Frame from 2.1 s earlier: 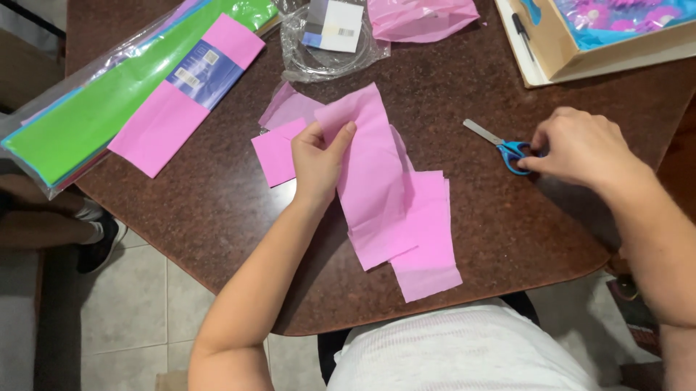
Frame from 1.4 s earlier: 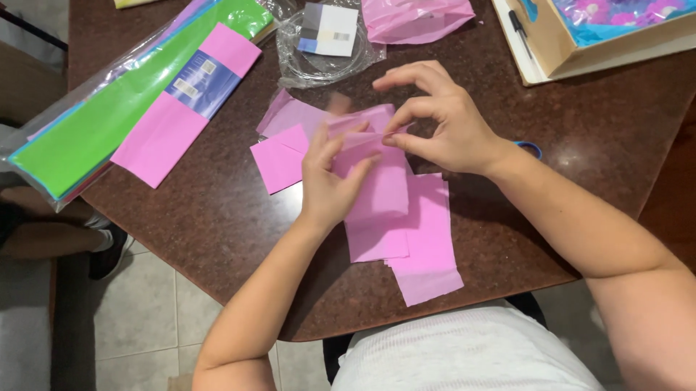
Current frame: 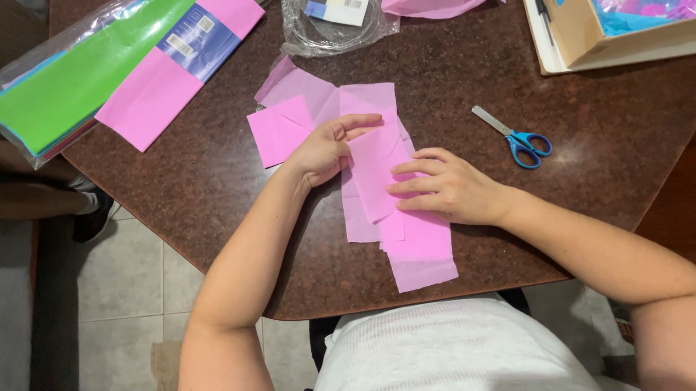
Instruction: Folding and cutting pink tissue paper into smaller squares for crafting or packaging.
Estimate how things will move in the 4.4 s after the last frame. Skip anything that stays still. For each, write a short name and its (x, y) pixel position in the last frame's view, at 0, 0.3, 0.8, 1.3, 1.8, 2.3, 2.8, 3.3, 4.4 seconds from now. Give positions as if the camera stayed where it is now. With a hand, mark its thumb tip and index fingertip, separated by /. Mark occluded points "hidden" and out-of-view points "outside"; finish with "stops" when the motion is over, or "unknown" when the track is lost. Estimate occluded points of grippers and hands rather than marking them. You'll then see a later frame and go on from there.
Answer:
blue-handled scissors: (513, 137) (513, 137) (513, 137) (513, 137) (534, 154) outside outside outside (664, 296)
pink tissue paper strip: (380, 174) (381, 174) (380, 174) (397, 181) (393, 191) (444, 215) (436, 233) (457, 248) (504, 266)
left hand: (367, 149)/(377, 117) (366, 152)/(379, 119) (386, 156)/(369, 139) (404, 168)/(400, 145) (396, 178)/(396, 168) (459, 198)/(482, 168) (452, 216)/(472, 192) (470, 236)/(498, 212) (495, 261)/(552, 130)
right hand: (407, 205)/(400, 206) (406, 210)/(399, 210) (419, 224)/(399, 212) (482, 153)/(475, 143) (541, 177)/(547, 168) outside/(608, 267) outside/(622, 303) (637, 316)/(602, 301) (618, 306)/(584, 300)

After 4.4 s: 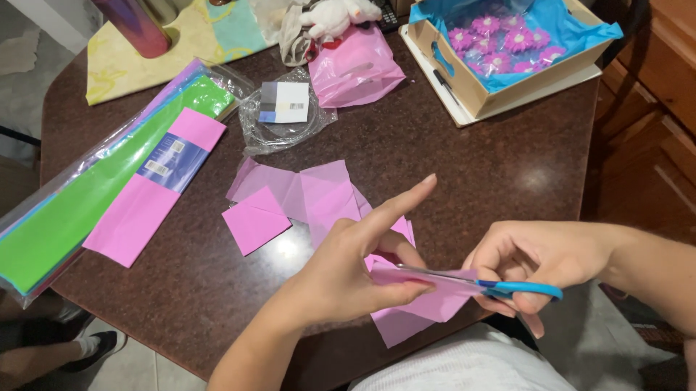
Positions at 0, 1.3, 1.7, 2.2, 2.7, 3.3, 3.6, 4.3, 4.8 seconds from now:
blue-handled scissors: (484, 286) (488, 186) (488, 195) stops
pink tissue paper strip: (433, 293) (394, 225) (336, 209) (291, 306) (293, 336) (369, 269) (386, 265) hidden hidden
pink tissue paper strip: (329, 199) (329, 199) (329, 199) (329, 199) (335, 256) (426, 162) (427, 159) (435, 161) (433, 162)
long pink tissue paper strip: (272, 185) (272, 185) (272, 185) (272, 185) (308, 200) (400, 133) (400, 131) stops
stack of pink tissue pieces: (398, 234) (398, 234) (398, 234) (398, 234) (398, 234) (398, 234) (388, 262) (332, 228) (334, 223)
small pink paper square: (257, 220) (257, 220) (257, 220) (257, 220) (257, 220) (257, 220) (257, 220) (247, 224) (218, 237)
left hand: (430, 291)/(433, 182) (401, 208)/(393, 163) (334, 192)/(310, 145) (291, 298)/(266, 242) (280, 326)/(259, 284) (365, 250)/(354, 231) (387, 247)/(375, 198) (326, 229)/(296, 189) (372, 267)/(363, 222)
right hand: (519, 304)/(516, 307) (500, 200)/(510, 195) (432, 255)/(429, 245) (334, 190)/(346, 155) (347, 215)/(351, 204) (429, 117)/(425, 92) (425, 121)/(426, 96) (437, 114)/(441, 103) (420, 131)/(432, 114)

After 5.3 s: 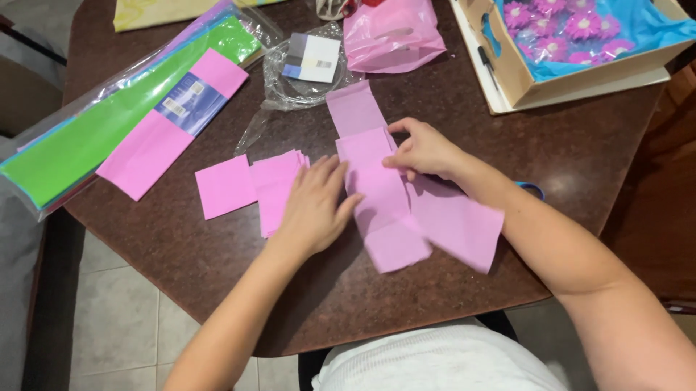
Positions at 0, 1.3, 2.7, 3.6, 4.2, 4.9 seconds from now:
blue-handled scissors: (527, 190) (527, 190) (527, 190) (504, 280) (446, 283) (433, 286)
pink tissue paper strip: (381, 198) (350, 191) (353, 214) (358, 240) (374, 252) (380, 262)
long pink tissue paper strip: (419, 195) (386, 197) stops
stack of pink tissue pieces: (281, 192) (260, 196) stops
left hand: (361, 196)/(347, 164) (352, 182)/(363, 177) (370, 197)/(364, 191) (369, 233)/(372, 213) (380, 258)/(385, 239) (386, 270)/(391, 257)
right hand: (385, 164)/(390, 134) (393, 205)/(379, 204) (383, 234)/(390, 222) (538, 311)/(526, 321) (481, 308)/(482, 322) (469, 310)/(483, 325)

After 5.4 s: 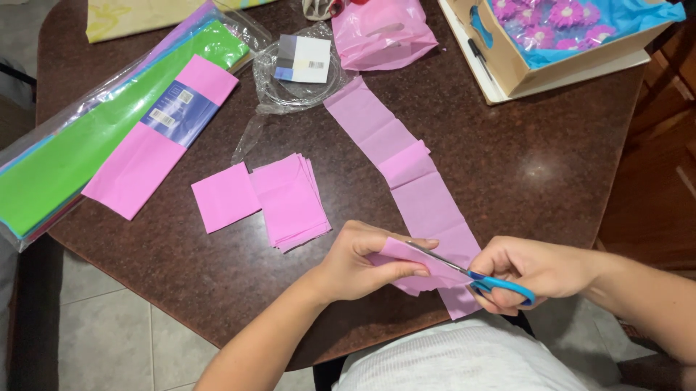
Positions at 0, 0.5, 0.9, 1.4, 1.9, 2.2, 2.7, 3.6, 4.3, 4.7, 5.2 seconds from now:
blue-handled scissors: (476, 278) (460, 272) (521, 186) (513, 159) (513, 145) stops
pink tissue paper strip: (422, 266) (426, 273) (331, 200) (294, 201) hidden hidden hidden hidden hidden hidden hidden
long pink tissue paper strip: (414, 190) (414, 190) (414, 190) (414, 190) (414, 190) (442, 210) (443, 240) (411, 236) stops
left hand: (422, 274)/(426, 260) (430, 279)/(432, 264) (327, 174)/(320, 172) (285, 170)/(252, 147) (377, 178)/(381, 154) (396, 181)/(392, 158) (404, 298)/(412, 257) (407, 342)/(400, 316) (387, 333)/(397, 307) (412, 222)/(418, 193) (422, 221)/(416, 204)
right hand: (488, 303)/(501, 309) (484, 295)/(482, 308) (542, 213)/(526, 230) (511, 178)/(529, 176) (508, 315)/(467, 263) (530, 315)/(504, 305) (432, 169)/(429, 166) (391, 167)/(401, 163) (390, 169)/(400, 144) (418, 128)/(417, 125) (398, 170)/(406, 164)

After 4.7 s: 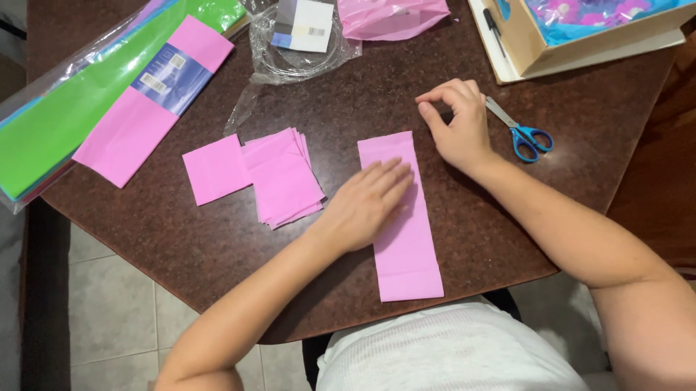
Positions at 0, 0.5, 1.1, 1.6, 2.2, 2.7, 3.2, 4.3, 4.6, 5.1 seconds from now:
blue-handled scissors: (518, 129) (518, 129) (518, 129) (518, 129) (518, 129) (518, 129) (518, 129) (483, 245) (475, 250) (476, 255)
long pink tissue paper strip: (402, 219) (404, 223) (399, 222) (446, 129) (387, 215) (385, 215) (379, 208) (363, 214) (367, 217) (369, 220)
left hand: (406, 206)/(414, 176) (417, 205)/(412, 186) (399, 162)/(388, 149) (389, 178)/(391, 171) (338, 129)/(368, 138) (377, 150)/(368, 145) (377, 171)/(376, 154) (370, 187)/(370, 169) (373, 194)/(375, 176) (376, 202)/(380, 182)
right hand: (420, 106)/(420, 103) (397, 150)/(406, 144) (394, 154)/(396, 145) (508, 83)/(509, 84) (413, 292)/(409, 284) (411, 297)/(408, 288) (540, 155)/(549, 140) (532, 265)/(509, 279) (515, 269)/(501, 286) (516, 276)/(499, 290)

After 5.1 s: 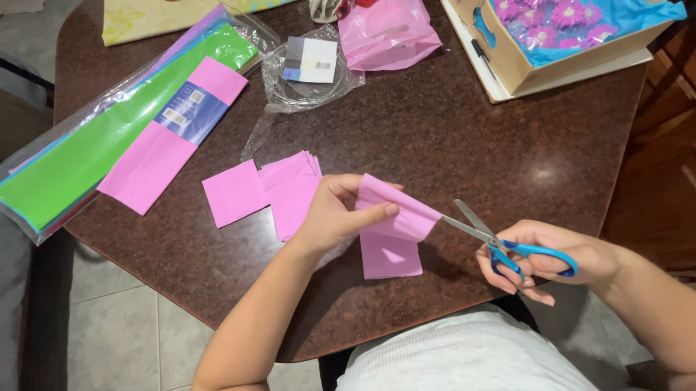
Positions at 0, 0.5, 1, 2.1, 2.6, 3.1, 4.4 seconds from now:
blue-handled scissors: (499, 244) (488, 261) (481, 267) (460, 261) (464, 155) (469, 160) (469, 160)
long pink tissue paper strip: (393, 226) (397, 236) (404, 252) (412, 260) (387, 215) (378, 208) (377, 190)
left hand: (396, 210)/(398, 193) (402, 230)/(406, 217) (410, 249)/(415, 235) (424, 260)/(437, 237) (383, 178)/(379, 160) (379, 172)/(369, 156) (346, 159)/(354, 158)
right hand: (536, 265)/(519, 285) (519, 285)/(516, 296) (510, 290)/(509, 300) (487, 283)/(482, 293) (467, 173)/(488, 170) (420, 170)/(425, 143) (383, 118)/(379, 110)

